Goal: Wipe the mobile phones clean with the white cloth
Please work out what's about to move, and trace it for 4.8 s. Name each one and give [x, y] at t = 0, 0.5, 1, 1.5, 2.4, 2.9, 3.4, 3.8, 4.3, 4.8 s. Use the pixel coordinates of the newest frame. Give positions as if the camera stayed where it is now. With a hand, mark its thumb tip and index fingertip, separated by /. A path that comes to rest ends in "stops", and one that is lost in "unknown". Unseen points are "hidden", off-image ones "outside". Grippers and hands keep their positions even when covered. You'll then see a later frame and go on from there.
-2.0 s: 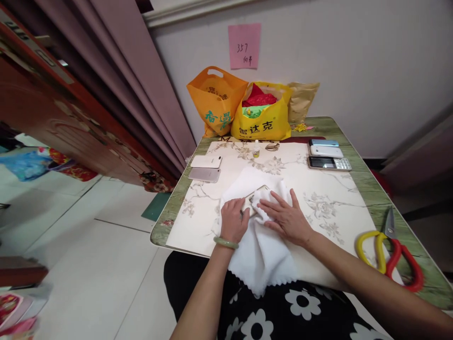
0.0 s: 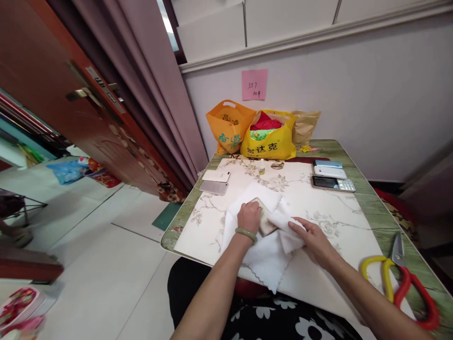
white cloth: [262, 238] [261, 240] [255, 241] [255, 243] [253, 246] [257, 247] [260, 248] [263, 244] [269, 243] [269, 244]
gold phone with ring holder: [261, 216] [256, 207] [255, 208] [255, 207] [255, 210] [256, 207] [257, 208] [257, 213] [259, 214] [263, 214]

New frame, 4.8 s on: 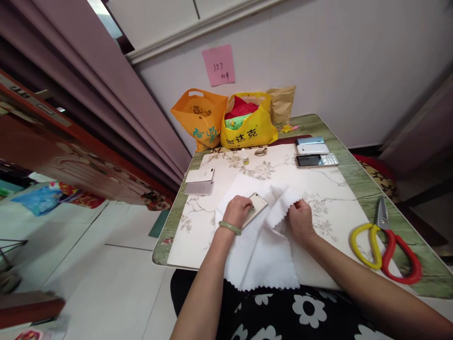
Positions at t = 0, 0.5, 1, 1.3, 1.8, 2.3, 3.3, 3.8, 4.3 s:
white cloth: [262, 238] [260, 238] [259, 238] [260, 242] [263, 238] [264, 232] [260, 224] [252, 229] [249, 230]
gold phone with ring holder: [252, 209] [250, 206] [251, 206] [250, 205] [247, 202] [243, 197] [246, 201] [243, 200] [242, 201]
left hand: [249, 206]/[254, 208] [248, 207]/[250, 209] [249, 204]/[250, 210] [249, 204]/[250, 210] [243, 195]/[242, 201] [240, 189]/[242, 194] [236, 200]/[238, 205] stops
right hand: [287, 205]/[285, 203] [258, 208]/[255, 208] [260, 212]/[257, 210] [262, 216]/[257, 211] [281, 200]/[276, 198] [287, 196]/[288, 191] [286, 184]/[285, 181] [249, 199]/[242, 190] [245, 212]/[240, 193]

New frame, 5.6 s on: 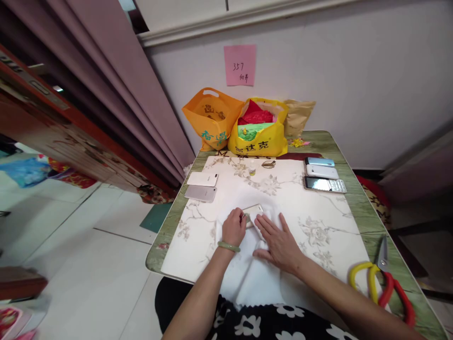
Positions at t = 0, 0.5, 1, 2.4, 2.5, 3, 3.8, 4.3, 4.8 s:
white cloth: [252, 249] [249, 250] [248, 250] [242, 250] [244, 250] [251, 248] [269, 245] [252, 258] [246, 257]
gold phone with ring holder: [249, 216] [249, 217] [245, 219] [243, 221] [243, 221] [243, 220] [249, 219] [240, 221] [239, 224]
left hand: [244, 217]/[244, 220] [244, 223]/[245, 211] [248, 222]/[246, 215] [196, 243]/[194, 235] [214, 234]/[212, 223] [247, 229]/[240, 213] [246, 229]/[240, 212] [240, 230]/[239, 212] [242, 234]/[239, 215]
right hand: [254, 248]/[254, 219] [251, 254]/[252, 219] [244, 246]/[246, 214] [252, 240]/[259, 209] [252, 235]/[257, 208] [246, 243]/[247, 214] [324, 222]/[327, 218] [257, 215]/[252, 208] [248, 230]/[244, 214]

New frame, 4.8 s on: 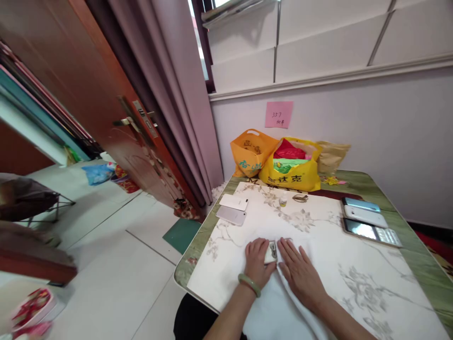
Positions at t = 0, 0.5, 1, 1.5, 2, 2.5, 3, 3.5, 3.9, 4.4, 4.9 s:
white cloth: [277, 293] [274, 286] [274, 285] [278, 291] [284, 292] [286, 290] [290, 287] [286, 291] [282, 287] [271, 269] [275, 270]
gold phone with ring holder: [271, 252] [270, 252] [271, 253] [273, 250] [279, 250] [282, 251] [282, 250] [278, 250] stops
left hand: [273, 265]/[271, 243] [278, 268]/[271, 244] [277, 268]/[271, 244] [276, 262]/[272, 241] [278, 260]/[272, 240] [278, 249]/[279, 252] [282, 248]/[283, 251] [279, 251]/[279, 252] [276, 251]/[281, 247] [274, 251]/[278, 251] [273, 253]/[277, 253]
right hand: [280, 261]/[277, 242] [282, 258]/[278, 239] [281, 255]/[275, 237] [281, 248]/[278, 231] [293, 268]/[285, 246] [308, 265]/[301, 245] [307, 256]/[301, 238] [290, 257]/[280, 240] [284, 247]/[274, 233] [297, 269]/[281, 253] [292, 260]/[278, 244]

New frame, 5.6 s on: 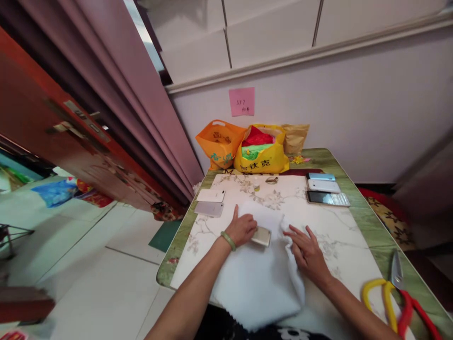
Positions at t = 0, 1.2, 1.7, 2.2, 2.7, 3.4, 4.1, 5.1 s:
left hand: [256, 229]/[256, 232] [250, 230]/[251, 233] [250, 230]/[251, 231] [249, 230]/[251, 230] [256, 232]/[255, 232] [258, 232]/[257, 237] [254, 243]/[255, 238] [261, 265]/[252, 226]
right hand: [294, 246]/[283, 237] [257, 242]/[254, 224] [257, 245]/[254, 225] [258, 248]/[256, 229] [295, 234]/[291, 233] [279, 229]/[274, 219] [258, 230]/[251, 217] [266, 261]/[257, 244]

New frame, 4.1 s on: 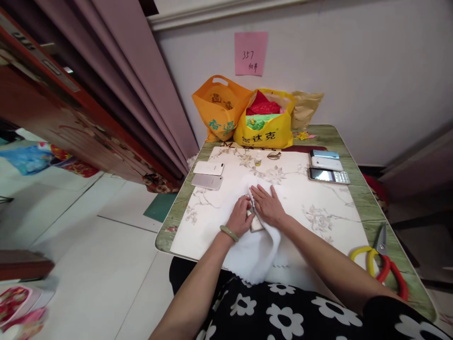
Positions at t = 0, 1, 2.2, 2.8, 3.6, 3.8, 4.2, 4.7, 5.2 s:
white cloth: [252, 234] [255, 236] [253, 235] [257, 235] [258, 237] [264, 236] [264, 237] [258, 241] [259, 238]
left hand: [253, 215]/[254, 210] [258, 234]/[251, 198] [252, 232]/[249, 208] [251, 233]/[250, 208] [250, 232]/[249, 208] [253, 234]/[249, 207] [255, 236]/[244, 202] [255, 236]/[245, 204] [255, 234]/[248, 207]
right hand: [257, 202]/[250, 190] [264, 230]/[256, 215] [261, 238]/[254, 222] [259, 209]/[255, 197] [279, 223]/[271, 217] [309, 209]/[304, 205] [280, 212]/[273, 208] [258, 228]/[250, 223] [265, 209]/[260, 208]

